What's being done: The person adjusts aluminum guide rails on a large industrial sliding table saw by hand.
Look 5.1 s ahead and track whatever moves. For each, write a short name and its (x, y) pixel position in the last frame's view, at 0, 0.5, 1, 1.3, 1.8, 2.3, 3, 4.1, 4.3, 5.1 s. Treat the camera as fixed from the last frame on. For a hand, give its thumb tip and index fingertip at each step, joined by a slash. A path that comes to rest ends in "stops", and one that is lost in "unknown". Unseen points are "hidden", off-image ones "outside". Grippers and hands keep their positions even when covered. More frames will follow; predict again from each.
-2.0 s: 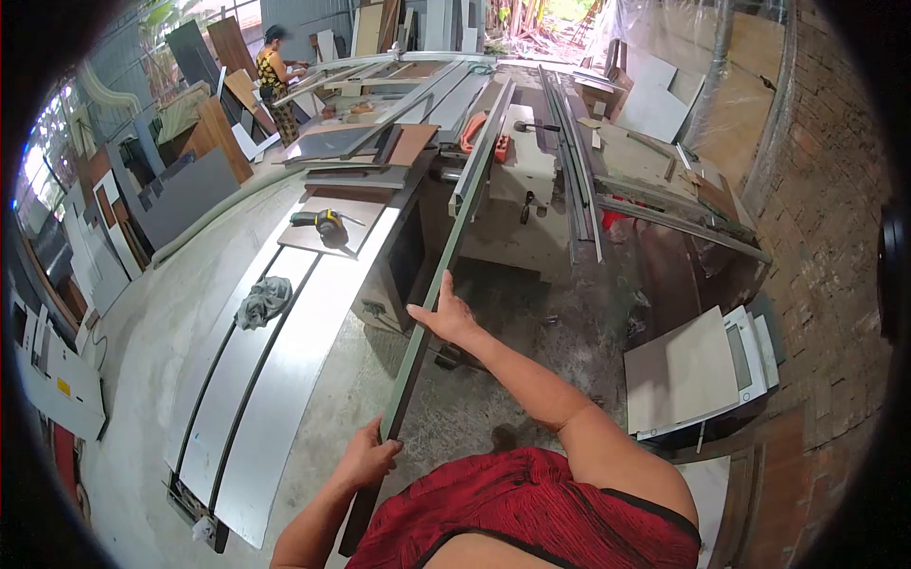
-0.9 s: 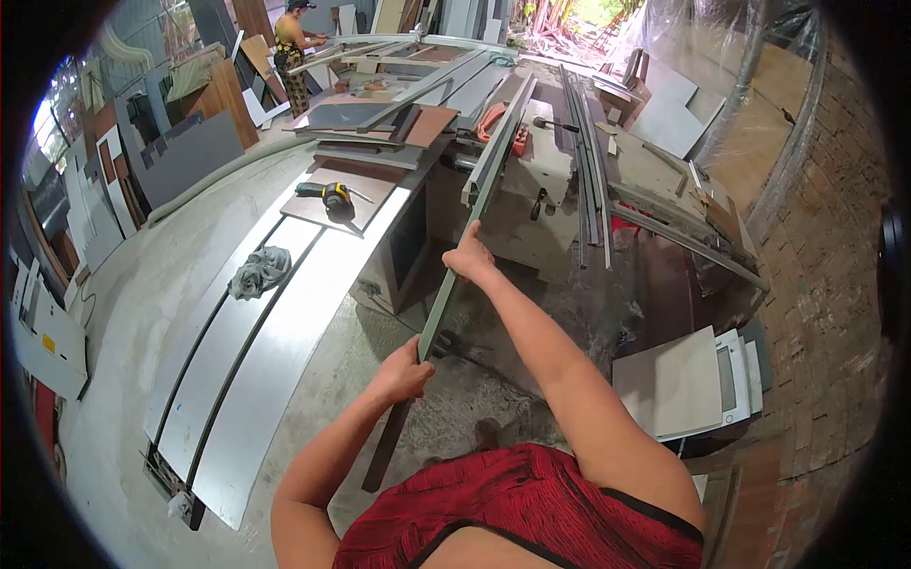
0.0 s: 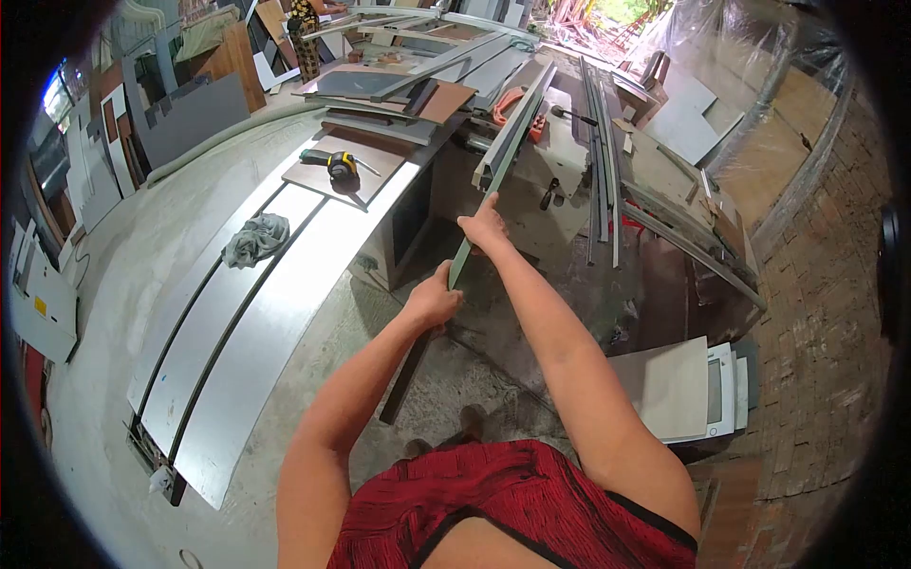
long grey strip with green edge: (495, 182) (500, 175) (507, 164) (508, 155) (513, 152) (515, 143) (520, 140) (525, 134) (525, 133) (529, 121)
left hand: (459, 294)/(450, 264) (469, 276)/(457, 249) (480, 261)/(466, 244) (486, 251)/(473, 238) (489, 269)/(473, 242) (474, 296)/(461, 268) (479, 257)/(472, 249) (491, 224)/(485, 219) stops
right hand: (463, 221)/(501, 195) (459, 231)/(499, 195) (474, 226)/(504, 191) (481, 216)/(508, 182) (485, 204)/(513, 168) (494, 193)/(519, 157) (484, 191)/(515, 165) (494, 190)/(516, 160) (496, 186)/(517, 157) (500, 176)/(514, 156)

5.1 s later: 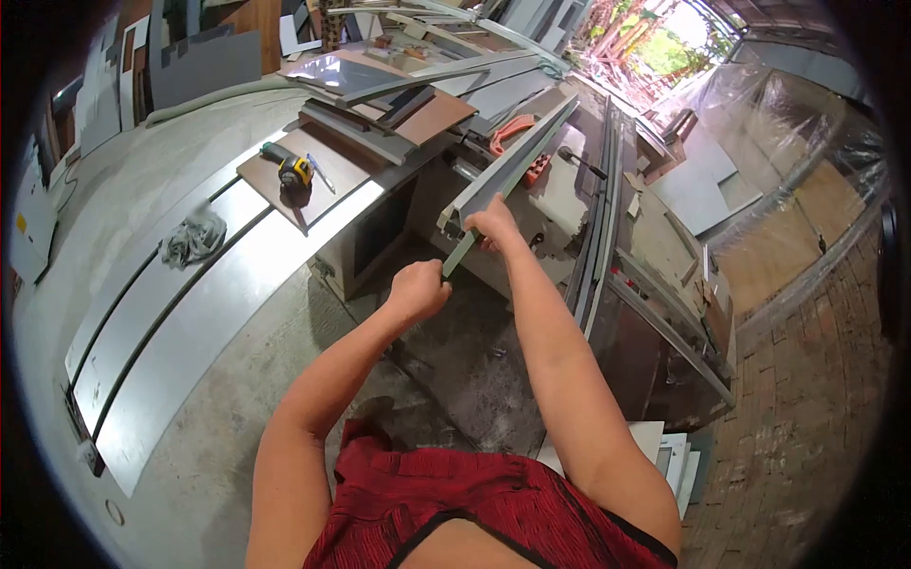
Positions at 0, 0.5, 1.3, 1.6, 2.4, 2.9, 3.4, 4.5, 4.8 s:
long grey strip with green edge: (521, 168) (519, 157) (524, 153) (529, 145) (534, 131) (534, 127) (536, 123) stops
left hand: (445, 286)/(435, 278) (458, 267)/(444, 265) (474, 241)/(461, 240) (476, 243)/(459, 237) (476, 222)/(461, 227) stops
right hand: (469, 226)/(495, 203) (477, 212)/(502, 190) (474, 217)/(501, 198) (484, 213)/(502, 200) (493, 198)/(508, 185) (500, 189)/(514, 177) (505, 183)/(517, 172) (513, 175)/(526, 163) (513, 173)/(523, 165)

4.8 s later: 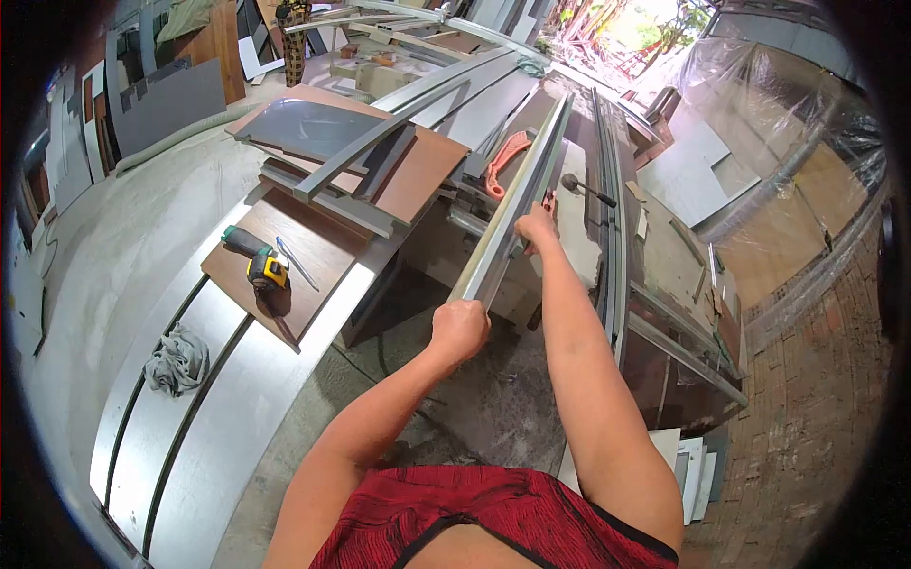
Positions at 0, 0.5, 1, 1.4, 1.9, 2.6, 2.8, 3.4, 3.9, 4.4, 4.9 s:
long grey strip with green edge: (545, 164) (545, 164) (547, 177) (572, 175) (577, 197) (627, 199) (644, 215) (636, 232) (611, 239) (615, 232) (620, 228)
left hand: (483, 314)/(472, 322) (483, 313)/(472, 320) (490, 320)/(473, 323) (516, 272)/(522, 292) (575, 288)/(571, 301) (642, 322)/(632, 325) (662, 333)/(649, 337) (652, 351)/(634, 358) (606, 325)/(588, 326) (536, 254)/(520, 252) (338, 177)/(323, 168)
right hand: (521, 229)/(530, 214) (526, 232)/(535, 213) (514, 250)/(527, 232) (539, 253)/(552, 225) (592, 254)/(574, 252) (644, 264)/(638, 242) (660, 277)/(655, 255) (639, 291)/(635, 280) (610, 299)/(617, 291) (611, 291)/(624, 282) (619, 294)/(632, 289)

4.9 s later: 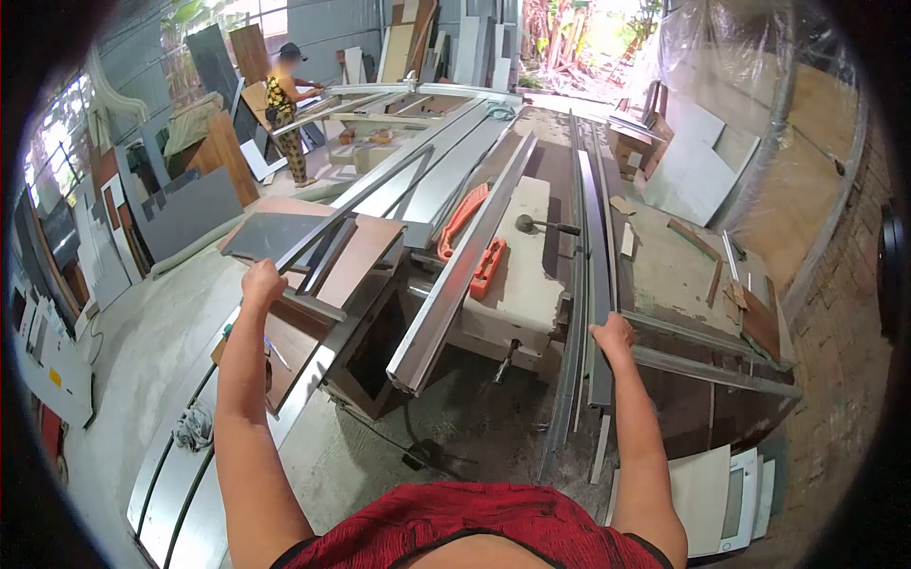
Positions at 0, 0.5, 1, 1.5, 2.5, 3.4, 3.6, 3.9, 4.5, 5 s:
long grey strip with green edge: (353, 202) (359, 192) (417, 232) (395, 396) (320, 540) (336, 537) (336, 539) (340, 536) (346, 524) (348, 520)
left hand: (281, 281)/(271, 275) (279, 297)/(269, 294) (297, 433)/(296, 431) (287, 566)/(286, 565) outside outside outside outside outside outside
right hand: (590, 330)/(609, 319) (589, 312)/(607, 293) (473, 238)/(485, 236) (404, 352)/(408, 363) (313, 526)/(348, 491) (335, 494)/(372, 456) (343, 500)/(367, 466) (346, 495)/(378, 452) (353, 484)/(386, 439) (355, 483)/(379, 454)

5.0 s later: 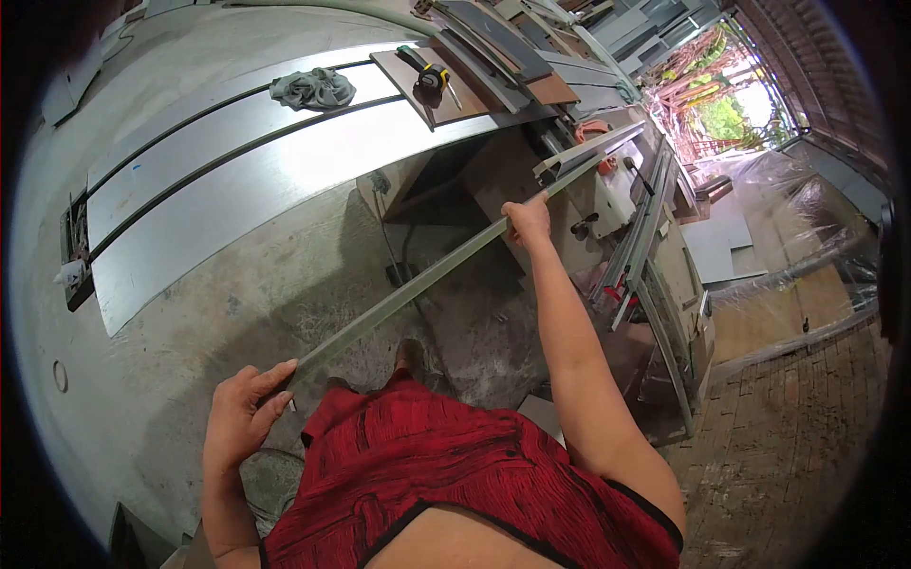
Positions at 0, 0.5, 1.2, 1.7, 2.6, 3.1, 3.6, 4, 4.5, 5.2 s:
long grey strip with green edge: (484, 238) (498, 231) (520, 216) (533, 205) (547, 196) (553, 189) (564, 185) (573, 181) (578, 175) (581, 168)
left hand: (290, 401)/(285, 365) (310, 390)/(307, 355) (338, 365)/(339, 330) (361, 345)/(363, 310) (397, 318)/(400, 288) (423, 291)/(425, 262) (451, 278)/(453, 251) (474, 264)/(476, 239) (483, 253)/(484, 231) (498, 232)/(499, 214)
right hand: (507, 210)/(536, 202) (517, 207)/(554, 193) (530, 198)/(553, 191) (537, 192)/(561, 185) (544, 179)/(562, 178) (543, 180)/(566, 178) stops

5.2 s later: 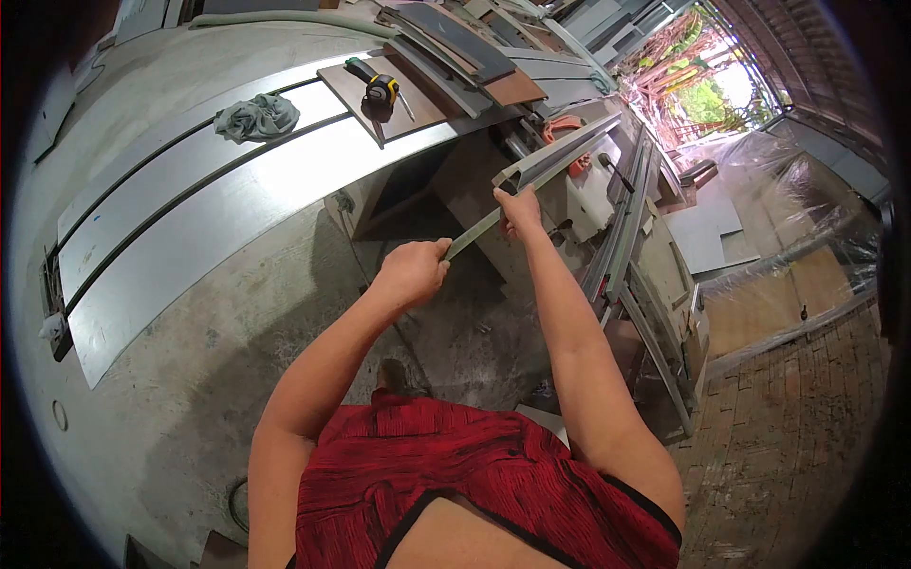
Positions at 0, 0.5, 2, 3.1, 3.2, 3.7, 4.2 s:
long grey strip with green edge: (542, 178) (548, 172) (566, 161) (577, 155) (578, 154) stops
left hand: (446, 263)/(448, 241) (461, 250)/(461, 237) (506, 215)/(504, 204) (528, 205)/(523, 199) (531, 203)/(524, 199) (536, 199)/(531, 188) (535, 204)/(529, 190)
right hand: (496, 193)/(528, 189) (503, 187)/(533, 186) (524, 182)/(545, 173) (545, 173)/(552, 169) (546, 174)/(553, 169) (551, 170)/(559, 165) (554, 165)/(561, 161)

